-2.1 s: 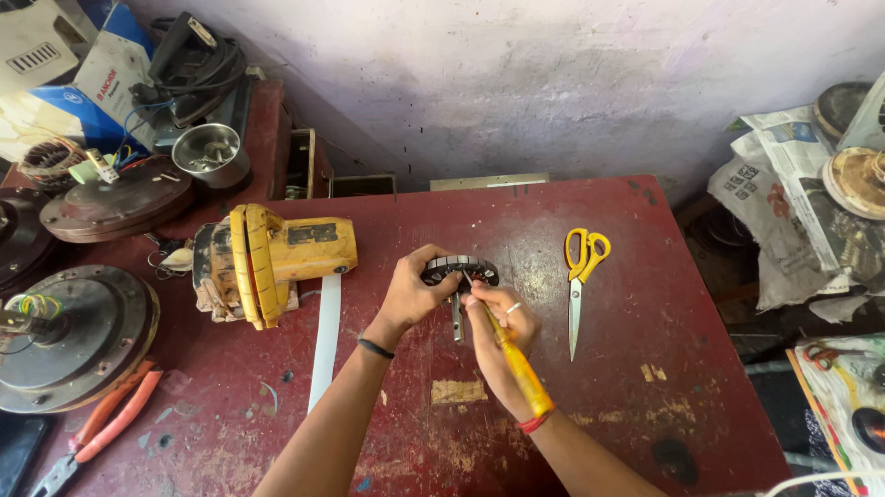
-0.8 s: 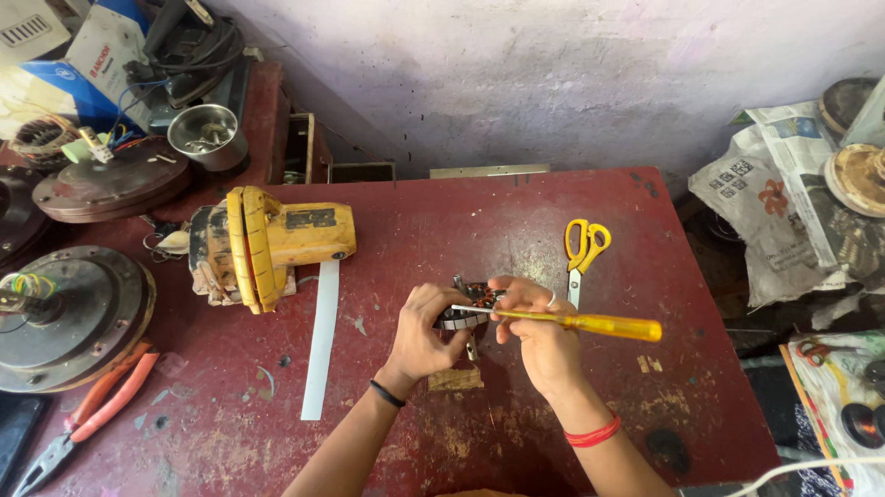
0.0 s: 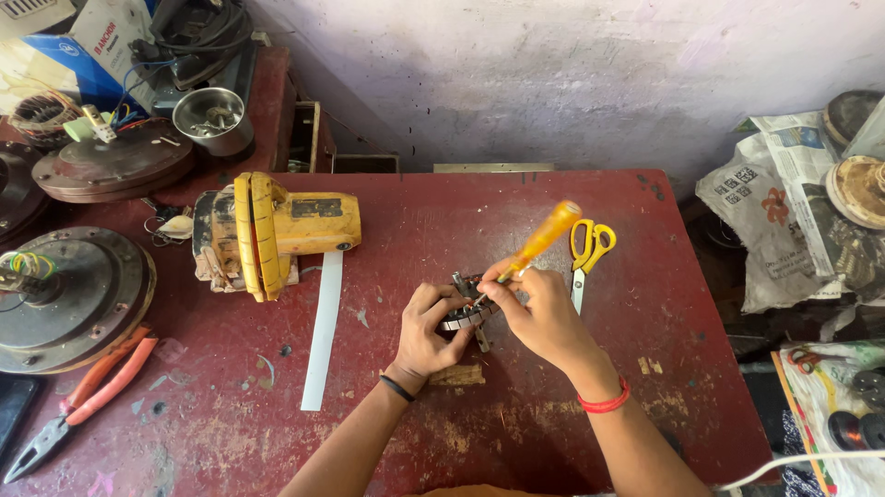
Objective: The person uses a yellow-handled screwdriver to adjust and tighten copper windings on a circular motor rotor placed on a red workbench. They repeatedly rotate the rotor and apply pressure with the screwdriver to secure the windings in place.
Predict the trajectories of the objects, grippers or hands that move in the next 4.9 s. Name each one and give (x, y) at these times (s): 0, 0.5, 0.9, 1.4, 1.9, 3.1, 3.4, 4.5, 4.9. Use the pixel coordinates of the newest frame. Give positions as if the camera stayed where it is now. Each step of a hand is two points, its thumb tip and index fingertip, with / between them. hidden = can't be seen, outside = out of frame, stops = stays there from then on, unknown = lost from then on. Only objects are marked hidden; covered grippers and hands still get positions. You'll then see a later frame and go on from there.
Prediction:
round motor rotor with copper windings: (469, 309) (461, 314) (462, 316) (458, 318) (469, 313) (464, 310) (475, 291) (475, 247) (470, 249)
yellow-handled screwdriver: (528, 253) (499, 237) (494, 225) (492, 232) (528, 223) (472, 207) (580, 216) (545, 301) (545, 301)
left hand: (468, 327)/(465, 302) (466, 326)/(462, 302) (465, 327)/(461, 304) (466, 326)/(460, 305) (466, 325)/(461, 303) (465, 326)/(464, 299) (477, 306)/(471, 282) (448, 256)/(482, 245) (436, 260)/(460, 264)
right hand: (487, 287)/(490, 286) (471, 292)/(473, 291) (464, 281)/(466, 282) (463, 282)/(470, 285) (478, 267)/(478, 271) (468, 278)/(477, 280) (527, 248)/(527, 262) (472, 260)/(475, 263) (470, 279)/(470, 277)

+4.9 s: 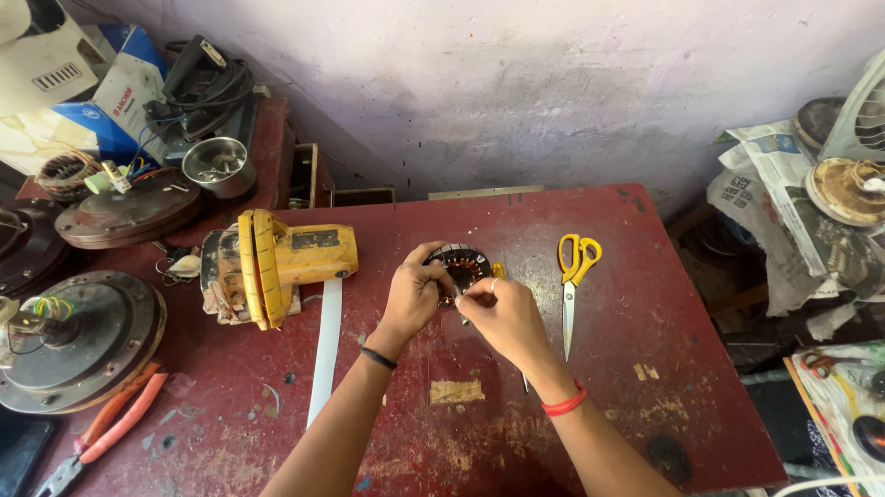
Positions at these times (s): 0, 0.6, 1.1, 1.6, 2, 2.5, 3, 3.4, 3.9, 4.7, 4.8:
left hand: (429, 285)/(452, 287) (446, 293)/(467, 292) (445, 272)/(467, 263) (431, 263)/(441, 262) (429, 271)/(443, 274) (455, 297)/(461, 283) (473, 304)/(473, 298) (463, 294)/(466, 259) (475, 282)/(475, 262) (464, 286)/(458, 272) (464, 289)/(460, 273)
right hand: (460, 301)/(462, 299) (478, 327)/(480, 331) (490, 298)/(485, 286) (459, 341)/(453, 340) (492, 341)/(491, 352) (482, 337)/(473, 338) (490, 292)/(486, 293) (484, 265)/(489, 263) (487, 264)/(485, 264) (481, 261)/(477, 267) (500, 254)/(497, 251)

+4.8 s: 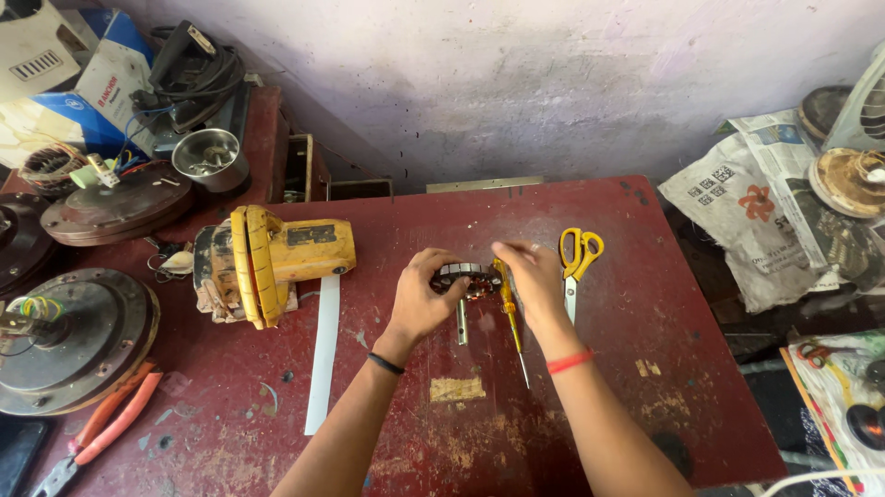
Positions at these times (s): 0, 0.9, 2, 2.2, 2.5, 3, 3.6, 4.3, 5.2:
left hand: (463, 284)/(458, 267) (437, 277)/(452, 266) (448, 265)/(440, 256) (457, 274)/(454, 260) (451, 267)/(445, 260) (460, 276)/(447, 262) (452, 288)/(456, 270) (462, 281)/(469, 263) (457, 255)/(464, 262)
right hand: (499, 247)/(496, 245) (464, 310)/(462, 307) (453, 394)/(457, 347) (458, 421)/(460, 352) (461, 439)/(459, 401) (449, 326)/(473, 348) (483, 292)/(485, 299) (484, 246)/(483, 255) (456, 313)/(467, 291)

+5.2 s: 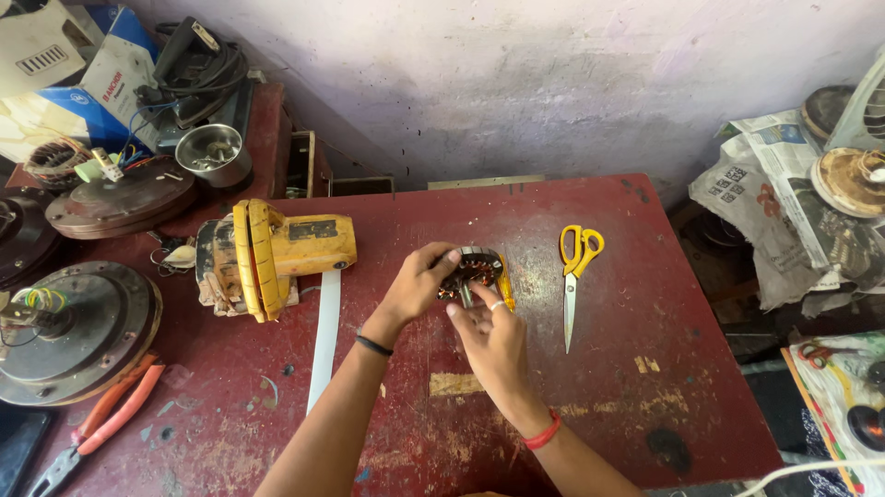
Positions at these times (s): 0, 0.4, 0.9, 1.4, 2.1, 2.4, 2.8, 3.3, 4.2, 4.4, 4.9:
round motor rotor with copper windings: (469, 272) (461, 266) (460, 272) (462, 273) (464, 277) (469, 281) (468, 283) (464, 280) (462, 281) (457, 276) (450, 299)
left hand: (456, 253)/(463, 260) (447, 246)/(454, 253) (448, 259)/(459, 258) (462, 269)/(463, 265) (473, 290)/(468, 259) (478, 298)/(474, 259) (471, 291)/(467, 273) (462, 286)/(466, 262) (460, 285)/(462, 264) (457, 278)/(454, 261) (437, 270)/(444, 275)
right hand: (455, 310)/(466, 288) (425, 357)/(432, 371) (453, 296)/(455, 277) (474, 294)/(475, 294) (477, 253)/(483, 253) (485, 262)/(487, 267) (505, 285)/(504, 278) (485, 284)/(486, 282) (471, 315)/(468, 318) (453, 370)/(449, 375) (521, 335)/(526, 333)

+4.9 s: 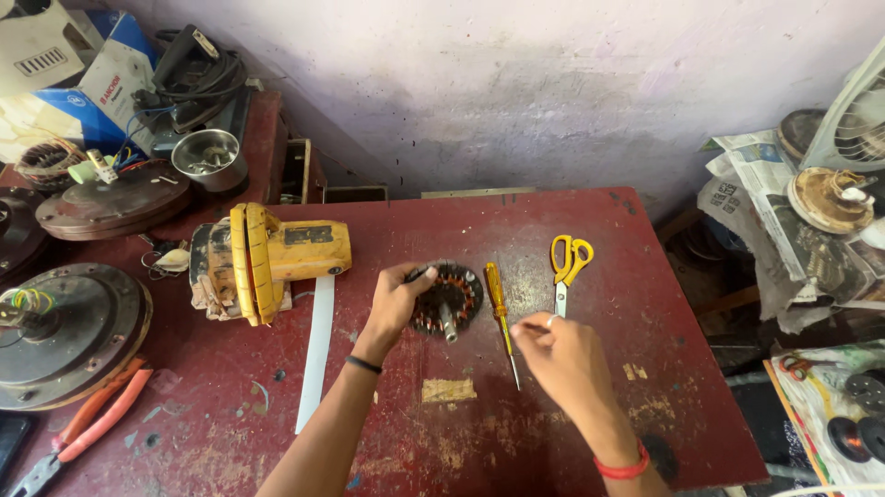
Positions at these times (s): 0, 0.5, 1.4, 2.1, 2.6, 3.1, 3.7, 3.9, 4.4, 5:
round motor rotor with copper windings: (445, 300) (457, 322) stops
yellow-handled screwdriver: (502, 320) (506, 316) (523, 241) (518, 280) (502, 336) (498, 328) (532, 261) (501, 225) (477, 227) (519, 266)
left hand: (433, 271)/(439, 277) (442, 285)/(454, 293) (458, 292)/(460, 296) (455, 296)/(457, 298) (458, 293)/(457, 297) (458, 296)/(458, 297) (448, 294)/(454, 306) (444, 299)/(455, 302) (457, 307)/(454, 307) (452, 300)/(455, 306)
right hand: (514, 335)/(519, 334) (508, 355)/(513, 357) (472, 278)/(483, 273) (466, 286)/(474, 286) (469, 298)/(468, 292) (470, 294)/(470, 301) (470, 283)/(470, 285) (463, 270)/(473, 279) (452, 276)/(467, 285) (463, 287)/(469, 291)

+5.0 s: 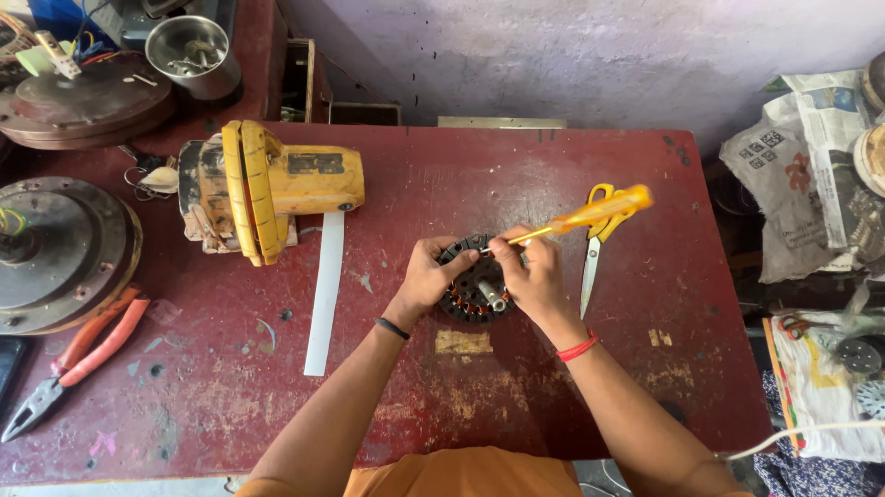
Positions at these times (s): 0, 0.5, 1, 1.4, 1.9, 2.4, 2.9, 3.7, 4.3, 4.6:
yellow-handled screwdriver: (560, 225) (563, 232) (551, 244) (539, 288) (551, 248) (565, 273) (516, 236) stops
left hand: (475, 253)/(476, 259) (477, 252)/(474, 259) (479, 250)/(477, 256) (477, 251)/(473, 258) (470, 251)/(471, 256) (441, 270)/(420, 266) (446, 343)/(447, 354) (435, 322)/(480, 310) (484, 236)/(482, 206) (465, 250)/(456, 243)
right hand: (492, 242)/(497, 246) (497, 241)/(501, 246) (491, 246)/(496, 249) (490, 249)/(494, 258) (496, 236)/(504, 256) (559, 289)/(568, 296) (493, 273)/(485, 257) (492, 271)/(489, 261) (486, 280)/(486, 270) (485, 278)/(488, 267)

